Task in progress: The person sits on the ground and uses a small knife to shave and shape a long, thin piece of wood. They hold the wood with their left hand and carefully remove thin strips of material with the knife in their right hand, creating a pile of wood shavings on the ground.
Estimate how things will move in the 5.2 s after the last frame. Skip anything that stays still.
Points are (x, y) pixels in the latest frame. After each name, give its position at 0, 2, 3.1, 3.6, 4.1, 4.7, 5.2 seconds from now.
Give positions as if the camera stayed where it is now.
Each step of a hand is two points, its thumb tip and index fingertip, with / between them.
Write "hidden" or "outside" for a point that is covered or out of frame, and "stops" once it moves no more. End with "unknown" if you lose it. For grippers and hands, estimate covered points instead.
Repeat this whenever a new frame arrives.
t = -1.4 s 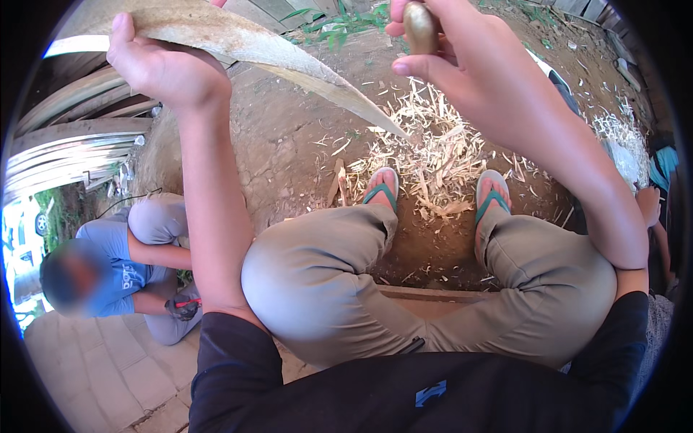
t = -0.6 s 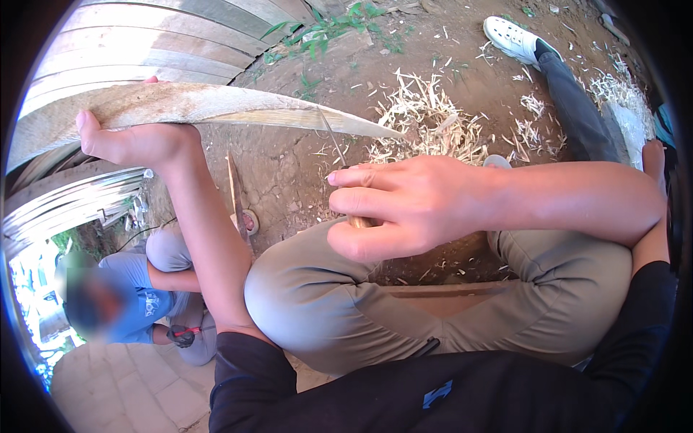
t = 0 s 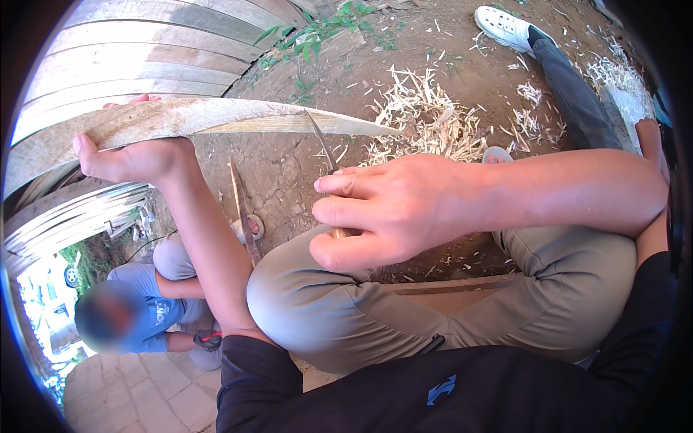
long tapered piece of pale wood: (195, 117) (196, 122) (195, 118) (196, 114) (191, 119) (186, 105) (210, 90)
small wooden-handled knife: (334, 170) (329, 167) (321, 152) (314, 153) (349, 96) (384, 45) (370, 53)
left hand: (77, 145)/(100, 109) (77, 153)/(88, 113) (81, 146)/(95, 110) (81, 142)/(96, 108) (77, 153)/(90, 106) (89, 120)/(102, 73) (92, 103)/(102, 62)
right hand: (348, 226)/(338, 232) (338, 227)/(322, 230) (310, 222)/(292, 214) (290, 212)/(271, 205) (375, 141)/(346, 129) (398, 31)/(402, 15) (428, 33)/(431, 26)

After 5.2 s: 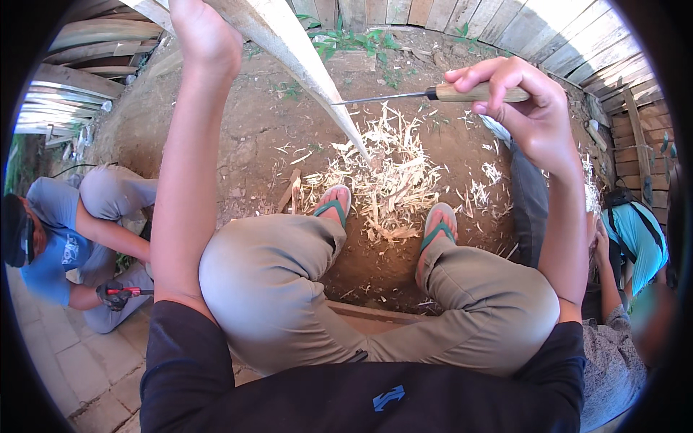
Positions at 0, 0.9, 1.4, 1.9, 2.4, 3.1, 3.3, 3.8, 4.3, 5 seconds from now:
long tapered piece of pale wood: (276, 32) (289, 41) (293, 48) (298, 47) (300, 42) (304, 51) (305, 52) (307, 53) (312, 56) (322, 62)
small wooden-handled knife: (433, 94) (412, 100) (399, 100) (395, 99) (398, 97) (392, 112) (393, 109) (387, 106) (387, 104) (400, 100)
right hand: (479, 105)/(491, 106) (464, 106)/(458, 103) (447, 108)/(441, 105) (448, 104)/(433, 101) (445, 102)/(435, 98) (428, 106)/(420, 101) (434, 112)/(427, 107) (437, 105)/(422, 101) (428, 101)/(419, 98) (446, 99)/(428, 91)

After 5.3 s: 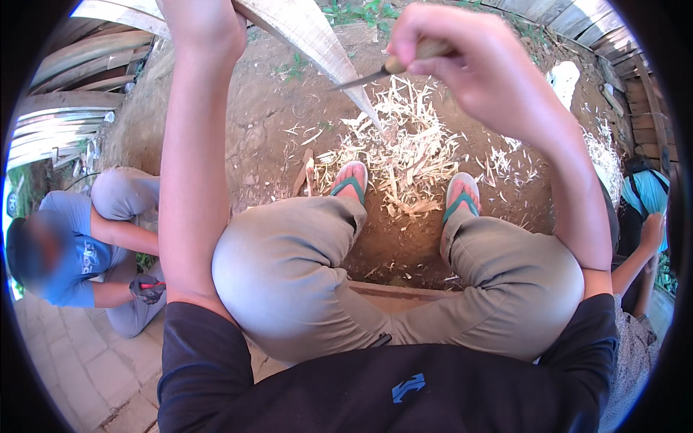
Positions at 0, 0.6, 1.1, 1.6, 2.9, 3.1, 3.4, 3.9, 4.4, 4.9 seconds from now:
long tapered piece of pale wood: (296, 27) (292, 22) (294, 8) (298, 5) (300, 8) (295, 12) (299, 15) (289, 20) (289, 18) (289, 5)
small wooden-handled knife: (388, 69) (398, 79) (398, 57) (398, 60) (401, 55) (406, 50) (400, 56) (394, 55) (398, 54) (408, 47)
right hand: (440, 59)/(418, 50) (440, 73)/(424, 61) (450, 53)/(440, 48) (457, 59)/(435, 51) (454, 58)/(432, 50) (455, 56)/(436, 44) (456, 60)/(442, 50) (450, 52)/(439, 50) (458, 45)/(436, 47) (461, 48)/(445, 43)

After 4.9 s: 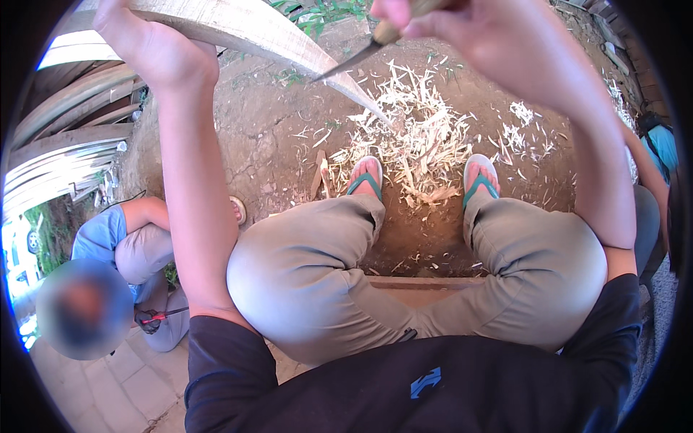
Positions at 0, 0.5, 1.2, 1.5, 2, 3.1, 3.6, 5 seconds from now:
long tapered piece of pale wood: (247, 27) (254, 27) (247, 18) (247, 17) (247, 17) (277, 19) (269, 25) (256, 16)
small wooden-handled knife: (379, 40) (387, 48) (373, 40) (381, 36) (390, 57) (394, 41) (374, 37) (371, 51)
right hand: (438, 29)/(415, 28) (450, 32)/(418, 32) (464, 20)/(436, 21) (464, 19)/(437, 13) (448, 30)/(418, 35) (463, 32)/(438, 26) (473, 63)/(451, 57) (445, 57)/(416, 54)

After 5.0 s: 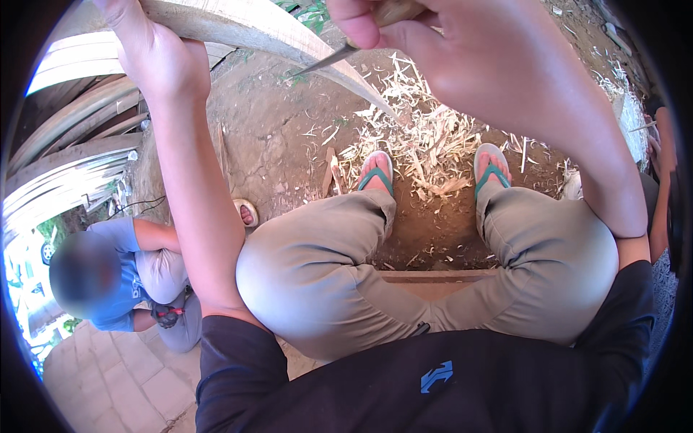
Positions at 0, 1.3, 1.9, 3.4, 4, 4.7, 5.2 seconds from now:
small wooden-handled knife: (353, 45) (343, 34) (367, 28) (367, 40) (348, 38) (354, 6) (451, 77)
right hand: (432, 44)/(399, 43) (417, 38)/(385, 36) (418, 39)/(388, 35) (426, 39)/(396, 30) (437, 21)/(431, 24) outside (448, 88)/(454, 89)

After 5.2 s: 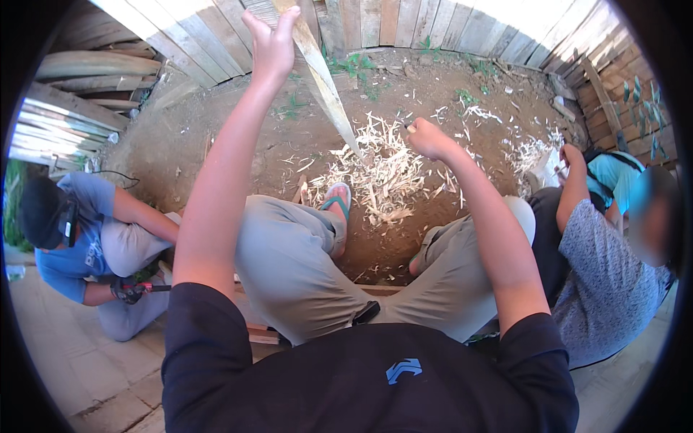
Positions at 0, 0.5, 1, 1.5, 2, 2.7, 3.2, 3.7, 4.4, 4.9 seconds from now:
long tapered piece of pale wood: (309, 52) (245, 43) (235, 56) (234, 50) (256, 49) (200, 181) (231, 284) (247, 303) (294, 314) (320, 301)
small wooden-handled knife: (409, 127) (355, 136) (347, 143) (347, 140) (356, 140) (362, 159) (356, 179) (364, 178) (367, 173) (406, 229)
left hand: (291, 4)/(262, 3) (270, 35)/(263, 39) (257, 45)/(228, 49) (262, 39)/(226, 50) (250, 44)/(257, 29) (248, 169)/(250, 135) (274, 269)/(270, 230) (295, 279)/(288, 243) (346, 273)/(324, 252) (353, 281)/(336, 254)
right hand: (406, 133)/(409, 136) (361, 139)/(363, 139) (352, 149)/(353, 152) (353, 148)/(356, 150) (360, 146)/(363, 147) (348, 152)/(342, 164) (329, 181)/(327, 187) (339, 185)/(338, 190) (350, 185)/(354, 193) (413, 228)/(416, 229)

